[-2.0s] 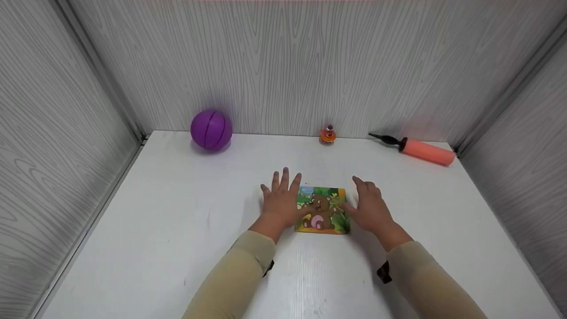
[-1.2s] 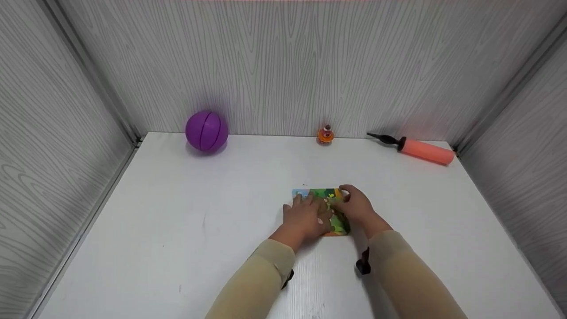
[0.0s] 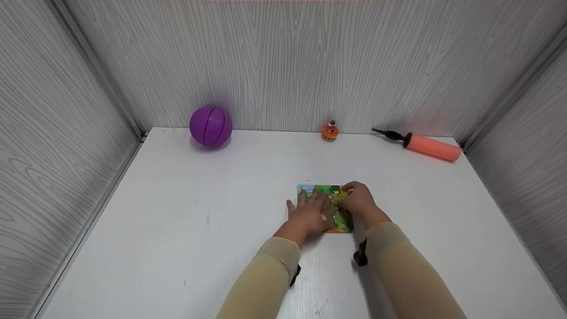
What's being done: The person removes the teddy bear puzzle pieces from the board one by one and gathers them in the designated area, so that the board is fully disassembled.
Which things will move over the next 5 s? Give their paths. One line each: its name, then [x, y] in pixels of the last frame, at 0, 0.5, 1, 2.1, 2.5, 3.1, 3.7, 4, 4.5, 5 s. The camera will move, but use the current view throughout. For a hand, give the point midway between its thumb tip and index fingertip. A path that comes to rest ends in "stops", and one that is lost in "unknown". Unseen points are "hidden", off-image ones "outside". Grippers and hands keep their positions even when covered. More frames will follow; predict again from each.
green and yellow corner puzzle piece: [338, 192] [339, 193] [339, 192] [340, 191] [349, 186] [359, 184] stops
right hand: [336, 191] [336, 192] [339, 189] [340, 187] [351, 180] [360, 179] [362, 177] [363, 177] [366, 176] [333, 186]

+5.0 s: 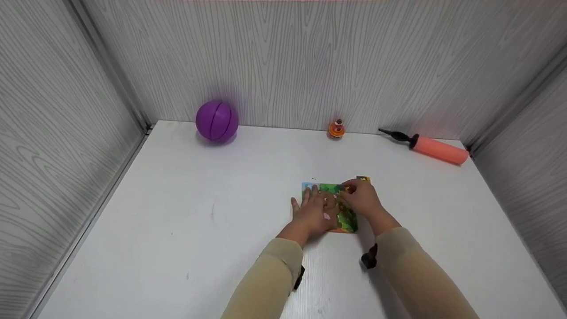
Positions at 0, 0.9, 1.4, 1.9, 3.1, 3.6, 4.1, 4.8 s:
green and brown edge puzzle piece with bear ears: [328, 190] [328, 190] [329, 190] [329, 190] [340, 186] [374, 175] [391, 180] [391, 181]
right hand: [338, 185] [331, 191] [333, 192] [331, 188] [343, 182] [375, 171] [391, 174] [391, 176]

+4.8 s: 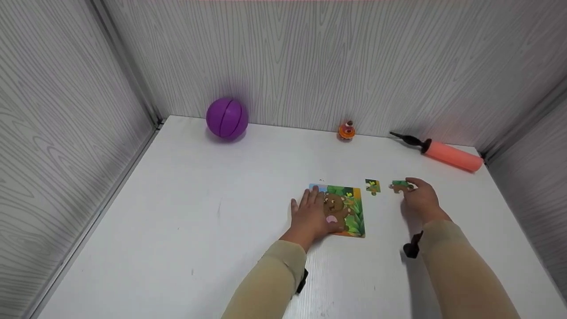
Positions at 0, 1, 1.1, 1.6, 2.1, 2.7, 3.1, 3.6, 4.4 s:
right hand: [401, 180] [374, 174] [362, 175] [327, 188] [322, 193] [322, 194] [322, 194] [326, 190] [327, 192]

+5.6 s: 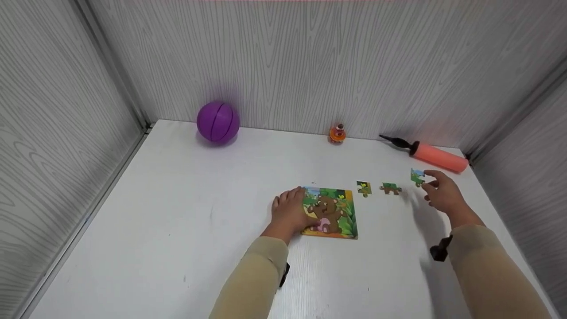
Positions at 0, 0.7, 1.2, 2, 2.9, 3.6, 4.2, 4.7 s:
blue sky and green corner puzzle piece: [418, 177] [417, 191] [414, 190] hidden [415, 190] stops
right hand: [419, 174] [421, 185] [419, 185] [396, 183] [345, 206] stops

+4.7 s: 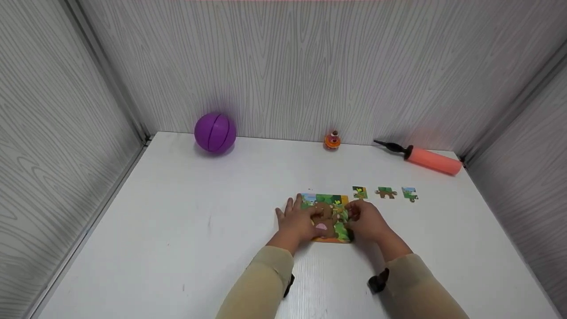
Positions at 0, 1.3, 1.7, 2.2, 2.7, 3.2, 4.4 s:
brown and leafy green edge puzzle piece: [341, 214] [437, 187] [438, 201] [434, 199] [432, 199] [430, 195] [429, 195]
right hand: [343, 212] [439, 182] [442, 197] [439, 195] [433, 200] [433, 195] [328, 207]

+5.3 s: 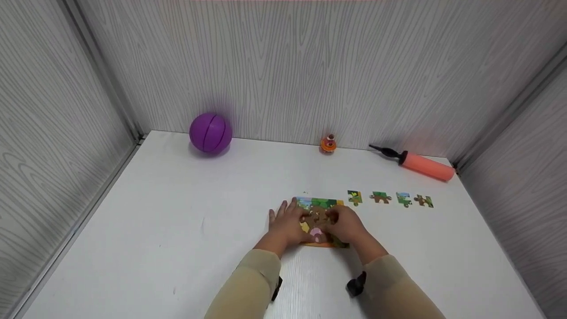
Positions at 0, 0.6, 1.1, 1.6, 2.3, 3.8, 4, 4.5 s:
brown bear face puzzle piece: [319, 219] [318, 218] [327, 216] [353, 209] [359, 219] stops
right hand: [319, 215] [322, 215] [331, 210] [354, 205] [359, 215] [307, 212] stops

